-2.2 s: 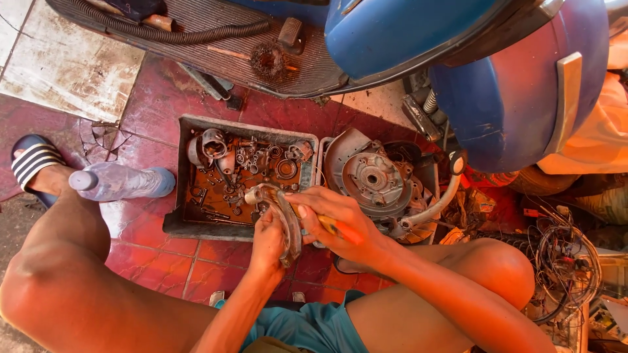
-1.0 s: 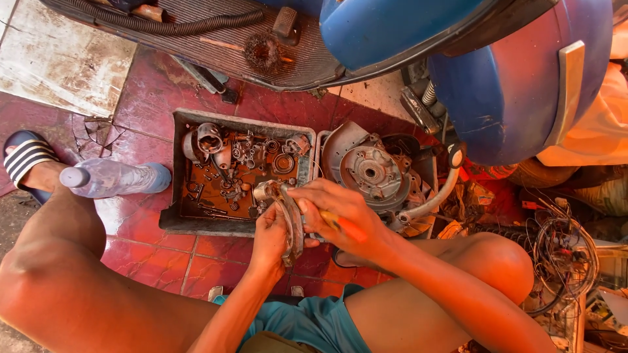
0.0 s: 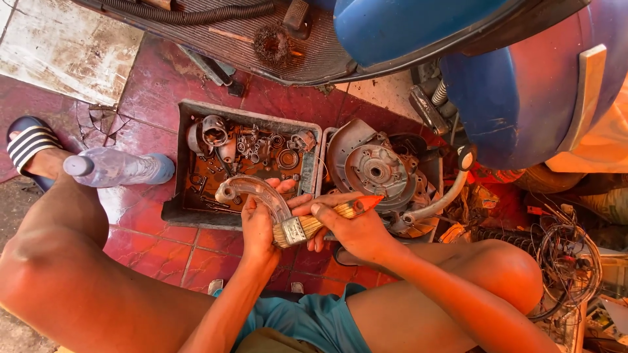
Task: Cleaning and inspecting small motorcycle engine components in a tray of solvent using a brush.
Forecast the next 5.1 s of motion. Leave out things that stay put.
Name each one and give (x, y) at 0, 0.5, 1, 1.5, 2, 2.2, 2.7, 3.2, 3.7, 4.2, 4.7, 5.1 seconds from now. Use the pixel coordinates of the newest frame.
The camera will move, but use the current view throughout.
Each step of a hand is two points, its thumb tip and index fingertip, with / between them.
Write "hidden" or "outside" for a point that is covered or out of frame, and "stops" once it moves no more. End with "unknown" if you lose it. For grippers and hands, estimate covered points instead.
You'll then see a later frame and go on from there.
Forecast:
curved metal brake shoe: (267, 197) (263, 195) (284, 204) (292, 208) (294, 207) (306, 218) (290, 215) (279, 206) (281, 207) (285, 203) (289, 198) (290, 198)
paintbrush with orange-tipped handle: (326, 218) (328, 216) (327, 201) (333, 208) (332, 219) (344, 215) (331, 205) (326, 211) (325, 225) (350, 197) (332, 200) (331, 195)
left hand: (259, 186)/(276, 182) (256, 190)/(270, 185) (268, 195)/(289, 193) (275, 197)/(295, 196) (288, 196)/(304, 195) (297, 205)/(315, 205) (274, 198)/(298, 198) (262, 188)/(287, 190) (262, 190)/(288, 190) (269, 191)/(280, 182) (281, 193)/(283, 185) (278, 196)/(286, 184)
right hand: (314, 208)/(297, 212) (314, 203)/(296, 209) (313, 192)/(297, 183) (317, 199)/(302, 204) (315, 212)/(302, 213) (317, 205)/(300, 195) (313, 189)/(299, 183) (313, 203)/(299, 214) (310, 216)/(295, 222) (341, 180)/(322, 168) (319, 187)/(306, 175) (319, 185)/(304, 183)

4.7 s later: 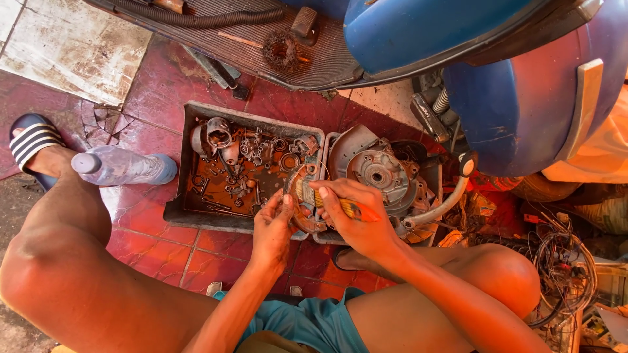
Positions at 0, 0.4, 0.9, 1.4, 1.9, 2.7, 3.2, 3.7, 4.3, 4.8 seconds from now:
curved metal brake shoe: (291, 202) (292, 201) (294, 209) (285, 200) (292, 203) (287, 200) (279, 193) (284, 198) (273, 192) (282, 199)
paintbrush with orange-tipped handle: (337, 203) (334, 200) (335, 197) (327, 221) (335, 190) (327, 181) (316, 198) (322, 185) (321, 209) (327, 198)
left hand: (284, 196)/(286, 188) (281, 199)/(288, 188) (285, 200)/(296, 191) (274, 198)/(281, 191) (278, 197)/(293, 188) (276, 194)/(293, 191) (270, 194)/(285, 192) (277, 193)/(282, 187) (263, 194)/(278, 187) (280, 192)/(288, 187)
right hand: (324, 190)/(312, 178) (322, 189)/(308, 186) (318, 181)/(305, 174) (308, 212)/(290, 210) (320, 175)/(303, 168) (317, 166)/(301, 162) (304, 191)/(289, 187) (309, 174)/(297, 171) (301, 203)/(285, 202) (311, 192)/(297, 187)

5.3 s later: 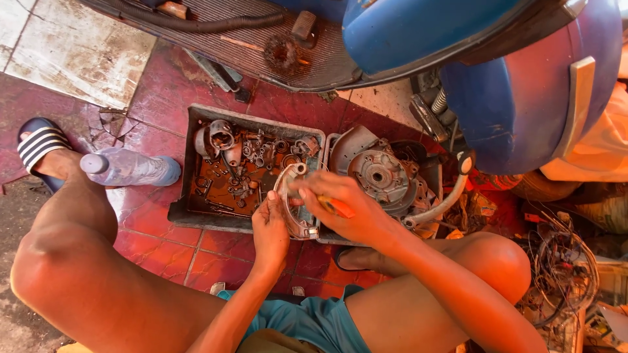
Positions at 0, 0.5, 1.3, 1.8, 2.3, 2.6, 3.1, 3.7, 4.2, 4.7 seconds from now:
curved metal brake shoe: (283, 199) (288, 203) (286, 205) (269, 195) (269, 196) (281, 203) (292, 205) (282, 196) (292, 208) (280, 204)
paintbrush with orange-tipped handle: (325, 202) (330, 212) (345, 226) (342, 226) (342, 229) (350, 214) (338, 190) (330, 204) (335, 195) (321, 226)
left hand: (271, 195)/(293, 201) (274, 189)/(296, 198) (273, 170)/(302, 193) (252, 177)/(287, 193) (250, 184)/(280, 193) (259, 188)/(291, 201) (290, 193)/(297, 189) (274, 193)/(287, 188) (281, 200)/(298, 191) (271, 196)/(282, 193)
right hand: (305, 195)/(290, 189) (311, 205)/(296, 198) (325, 222)/(307, 230) (327, 222)/(305, 222) (325, 226)/(309, 229) (328, 206)/(309, 200) (327, 176)/(310, 175) (317, 197)/(303, 197) (316, 179)/(302, 176) (305, 224)/(293, 230)

